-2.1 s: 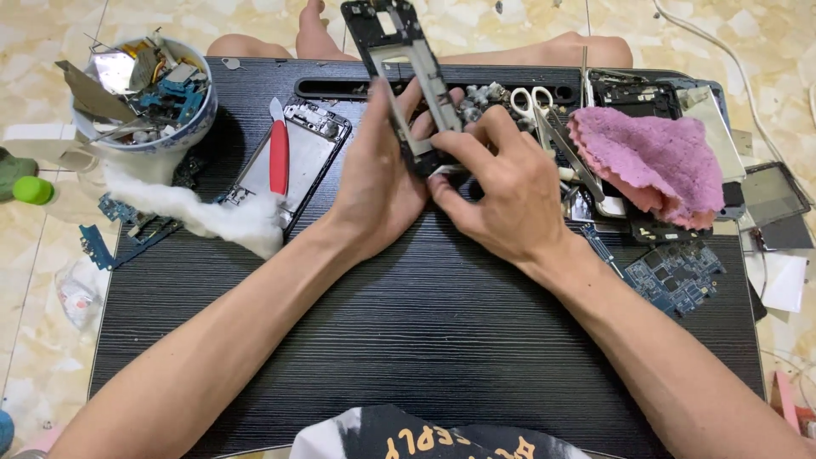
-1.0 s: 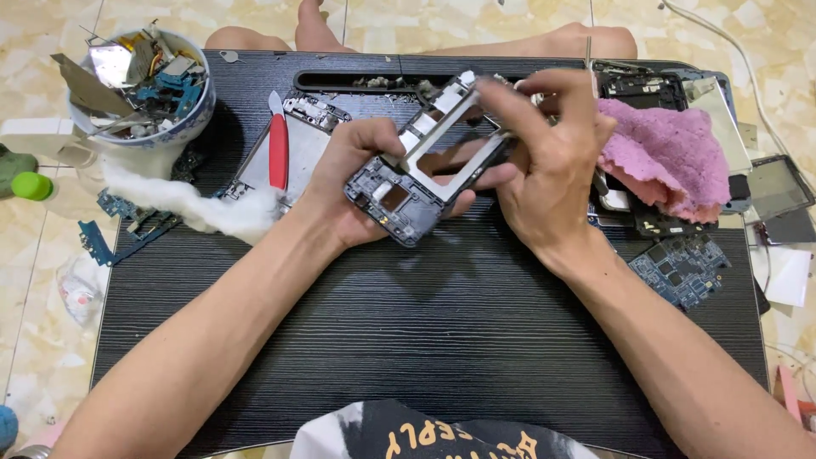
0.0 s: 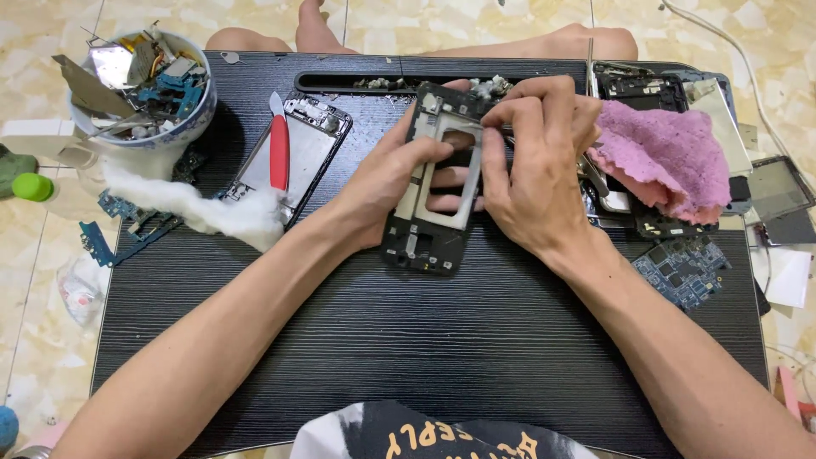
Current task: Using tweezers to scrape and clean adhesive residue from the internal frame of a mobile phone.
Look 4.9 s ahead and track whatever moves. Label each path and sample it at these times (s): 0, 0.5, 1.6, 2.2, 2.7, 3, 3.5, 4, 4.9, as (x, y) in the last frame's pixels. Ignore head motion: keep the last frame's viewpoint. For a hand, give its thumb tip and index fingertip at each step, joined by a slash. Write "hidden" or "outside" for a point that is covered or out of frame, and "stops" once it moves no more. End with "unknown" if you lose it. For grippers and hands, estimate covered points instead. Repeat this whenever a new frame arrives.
black and silver phone mid-frame: (439, 179) (433, 190) (423, 199) stops
left hand: (445, 154)/(463, 79) (444, 168)/(470, 88) (424, 111)/(471, 95) (425, 116)/(470, 89) (424, 113)/(465, 87) (425, 112)/(464, 83) (428, 112)/(470, 84) stops
right hand: (488, 128)/(489, 118) (469, 123)/(464, 113) (467, 128)/(455, 125) (464, 122)/(453, 120) (465, 117)/(455, 116) (465, 120)/(456, 116) (462, 117)/(453, 118) (467, 115)/(459, 111) (465, 120)/(454, 115)

